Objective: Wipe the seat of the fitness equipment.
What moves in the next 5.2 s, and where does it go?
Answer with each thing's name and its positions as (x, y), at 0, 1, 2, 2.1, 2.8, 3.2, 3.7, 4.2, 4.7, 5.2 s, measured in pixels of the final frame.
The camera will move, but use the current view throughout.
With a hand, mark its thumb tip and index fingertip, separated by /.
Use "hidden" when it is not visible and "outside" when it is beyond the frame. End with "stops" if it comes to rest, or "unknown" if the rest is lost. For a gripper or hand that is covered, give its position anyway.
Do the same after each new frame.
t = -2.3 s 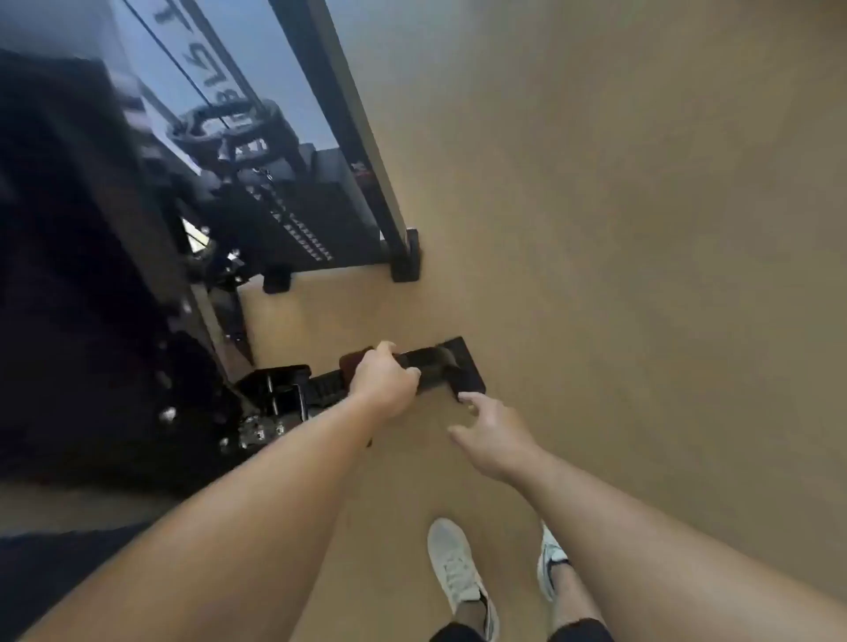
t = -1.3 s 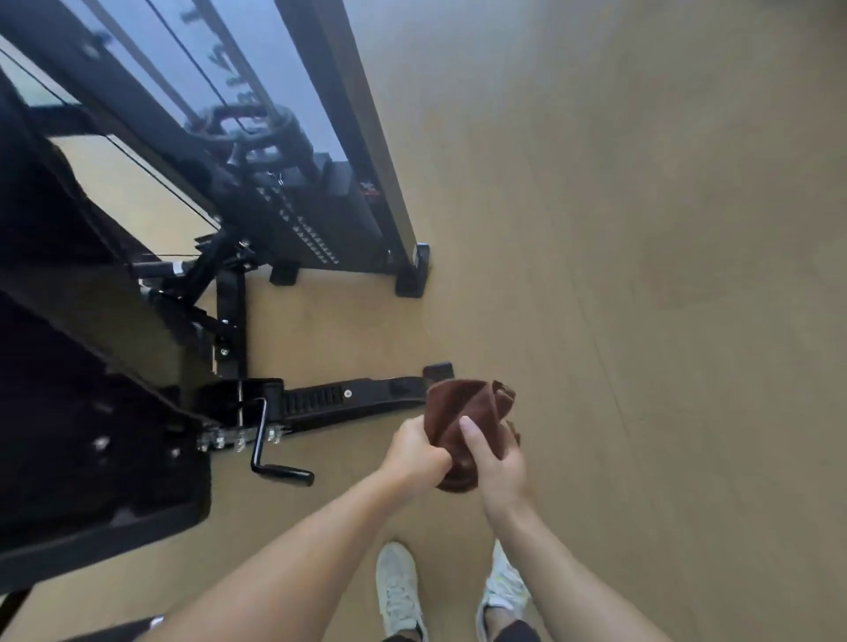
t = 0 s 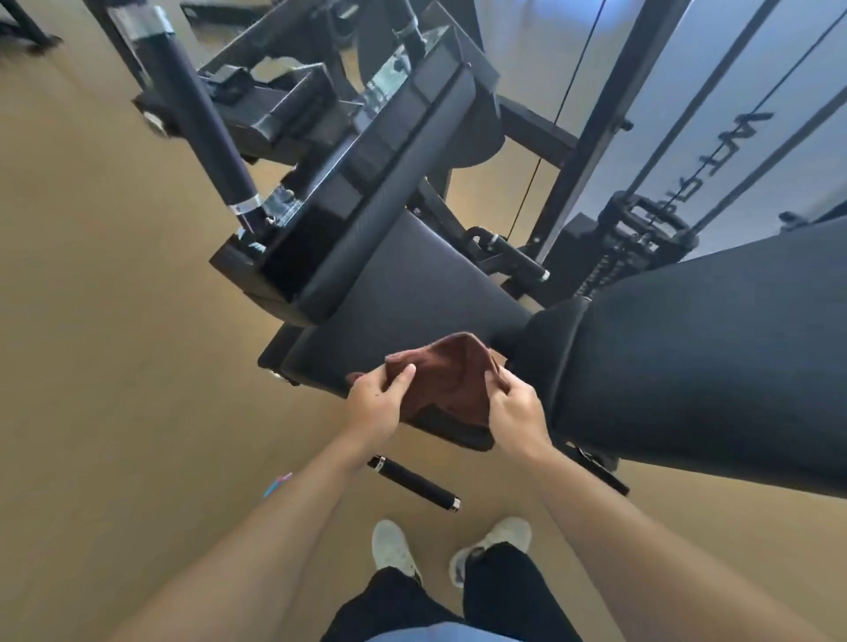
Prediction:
brown towel: (445, 377) (457, 363) (440, 418) (447, 433) (353, 349) (380, 304) (362, 340) (398, 302) (425, 325) (482, 284)
left hand: (410, 367)/(420, 371) (451, 378)/(456, 352) (442, 399)/(453, 409) (447, 415)/(455, 426) (312, 370)/(315, 363) (322, 332)/(316, 317) (305, 321)/(300, 313) (315, 325)/(305, 312) (398, 317)/(402, 298) (407, 317)/(399, 292)
right hand: (489, 371)/(473, 359) (449, 363)/(443, 359) (459, 397)/(462, 417) (451, 407)/(448, 430) (339, 364)/(348, 338) (352, 316)/(356, 290) (353, 371)/(336, 349) (382, 329)/(377, 304) (401, 334)/(406, 311) (466, 300)/(478, 279)

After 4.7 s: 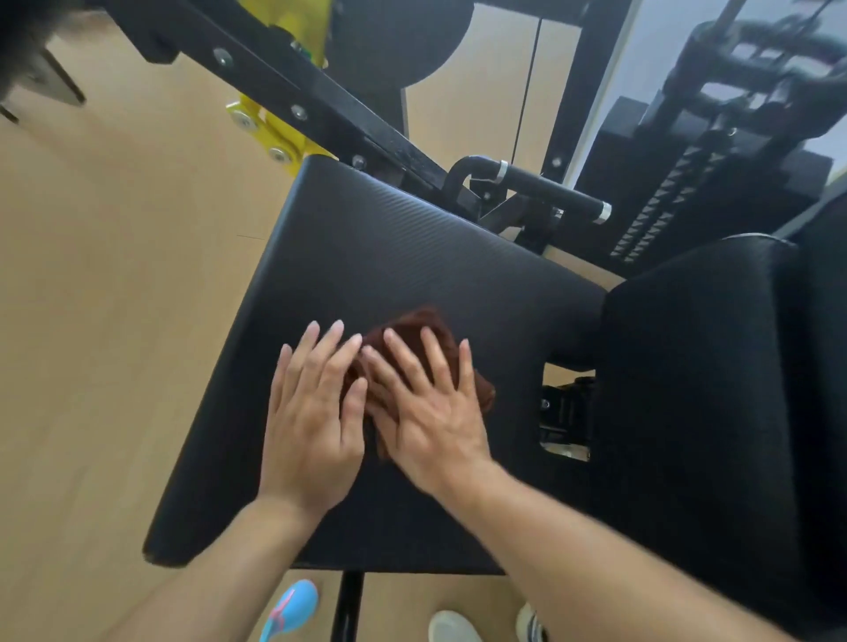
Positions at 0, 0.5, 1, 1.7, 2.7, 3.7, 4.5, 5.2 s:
brown towel: (418, 371) (503, 258) (504, 360) (531, 249) (388, 171) (553, 289) (440, 474) (545, 263)
left hand: (355, 381)/(355, 336) (378, 363)/(352, 318) (378, 363)/(347, 318) (380, 364)/(350, 317) (377, 365)/(351, 320) (379, 362)/(351, 316) stops
right hand: (375, 403)/(374, 353) (482, 297)/(492, 252) (480, 372)/(504, 331) (520, 269)/(537, 236) (408, 199)/(398, 149) (530, 299)/(561, 281) (415, 520)/(413, 465) (566, 280)/(561, 251)

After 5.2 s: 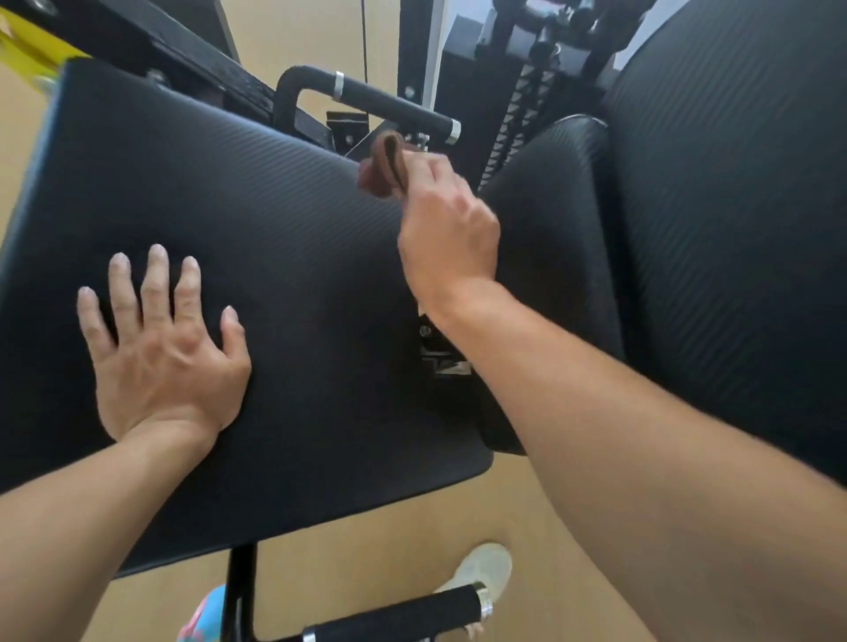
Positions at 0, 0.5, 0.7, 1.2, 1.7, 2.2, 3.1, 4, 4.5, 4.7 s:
brown towel: (388, 167) (482, 342) (482, 188) (463, 303) (469, 416) outside hidden outside outside (28, 310)
left hand: (225, 308)/(176, 258) (221, 312)/(172, 263) (220, 310)/(172, 261) (223, 310)/(173, 261) (226, 311)/(176, 261) (298, 510)/(291, 493) outside outside outside outside
right hand: (412, 182)/(404, 153) (483, 388)/(470, 365) (489, 220)/(489, 199) (459, 329)/(455, 308) (468, 482)/(455, 450) outside unknown

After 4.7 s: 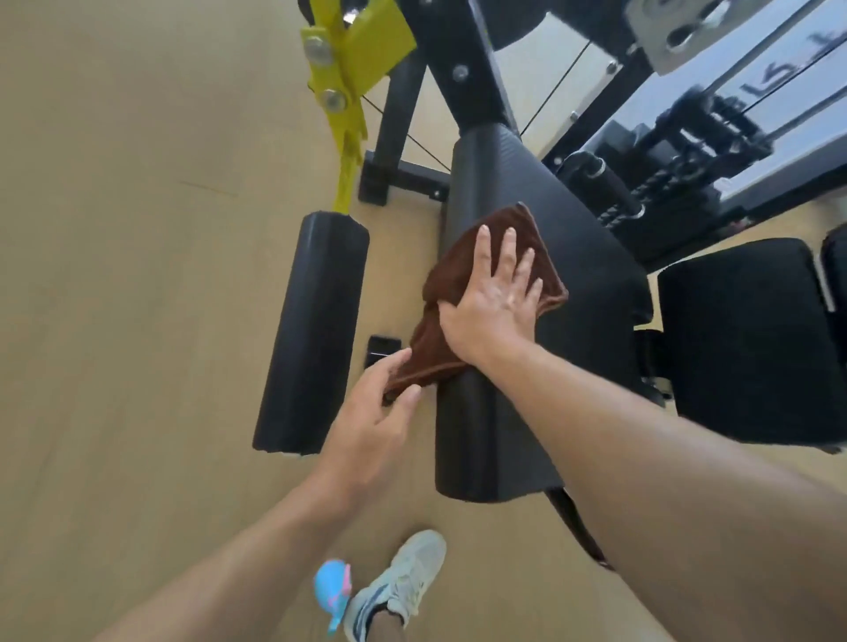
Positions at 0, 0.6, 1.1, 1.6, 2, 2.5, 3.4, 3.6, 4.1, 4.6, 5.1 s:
brown towel: (474, 294) (471, 396) (473, 212) (448, 179) (462, 191) (498, 407) (466, 184) (465, 182) (503, 428) (488, 251) (466, 177)
left hand: (417, 384)/(411, 346) (418, 357)/(421, 323) (435, 279)/(435, 251) (396, 301)/(399, 276) (385, 369)/(393, 336) (457, 372)/(450, 334) (426, 316)/(407, 284) (430, 351)/(414, 316) (454, 357)/(431, 323) (467, 352)/(424, 326) (467, 349)/(434, 327)
right hand: (439, 296)/(487, 228) (432, 398)/(464, 325) (453, 199)/(482, 144) (459, 145)/(471, 125) (453, 204)/(444, 163) (467, 409)/(518, 356) (462, 153)/(511, 115) (465, 168)/(495, 117) (461, 458)/(489, 390) (507, 209)/(541, 204) (450, 168)/(509, 110)

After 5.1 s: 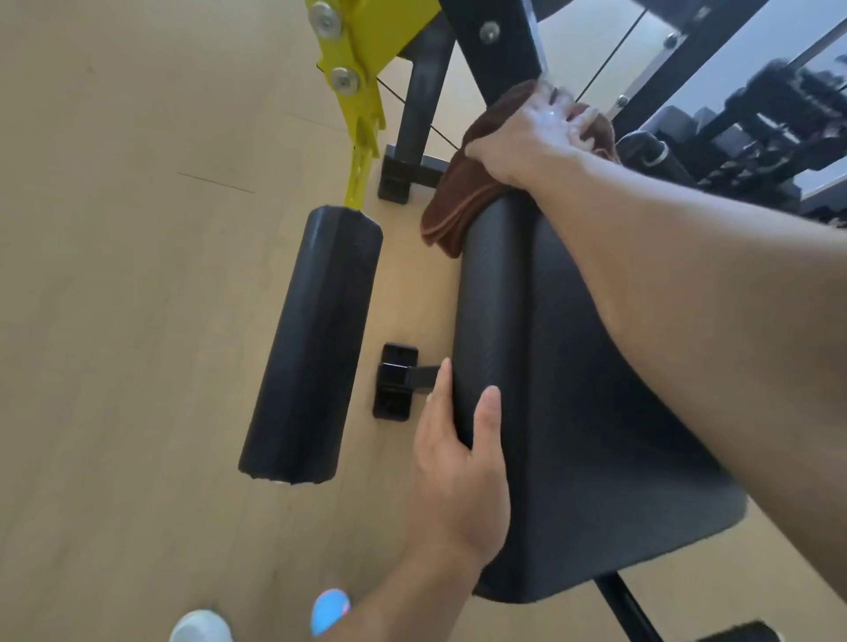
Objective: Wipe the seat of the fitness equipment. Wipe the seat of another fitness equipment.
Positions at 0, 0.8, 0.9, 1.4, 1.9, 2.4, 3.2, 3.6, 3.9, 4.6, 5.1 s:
brown towel: (492, 161) outside outside hidden hidden hidden hidden hidden hidden hidden hidden
left hand: (486, 385)/(446, 351) outside outside unknown
right hand: (473, 149)/(550, 76) outside/(447, 615) outside unknown

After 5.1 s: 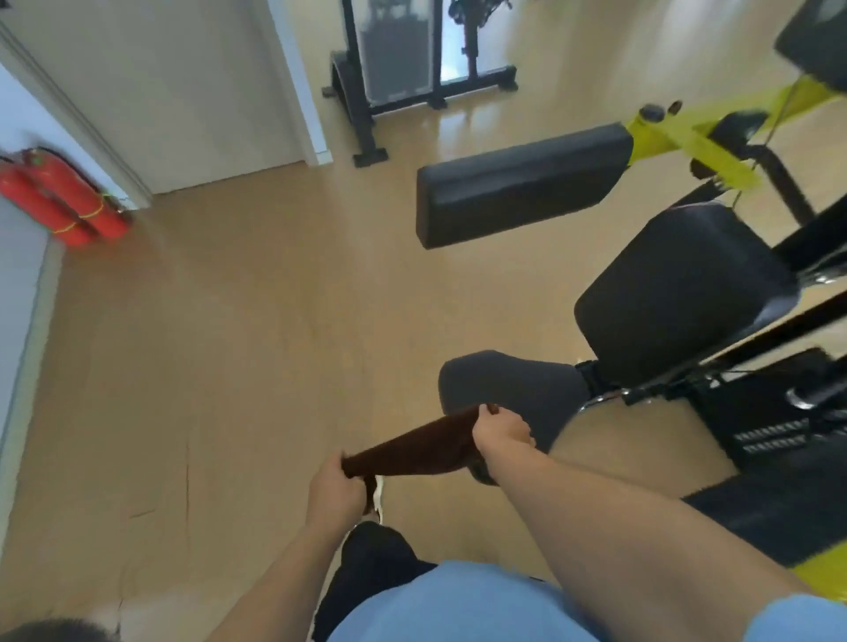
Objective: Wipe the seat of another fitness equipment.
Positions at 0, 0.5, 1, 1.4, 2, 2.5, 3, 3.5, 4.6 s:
brown towel: (421, 447) (482, 323) (488, 392) (499, 386) (516, 363) (509, 373) (492, 377) (506, 370) (483, 432)
left hand: (354, 484)/(362, 474) (425, 311)/(441, 305) (461, 377)/(466, 355) (474, 374)/(472, 350) (504, 349)/(498, 353) (492, 360)/(495, 348) (472, 366)/(482, 351) (492, 354)/(499, 346) (486, 448)/(506, 444)
right hand: (486, 400)/(492, 421) (533, 368)/(528, 365) (484, 379)/(520, 397) (492, 373)/(518, 371) (517, 343)/(524, 345) (507, 362)/(525, 357) (486, 369)/(504, 365) (505, 356)/(518, 348) (501, 465)/(519, 464)

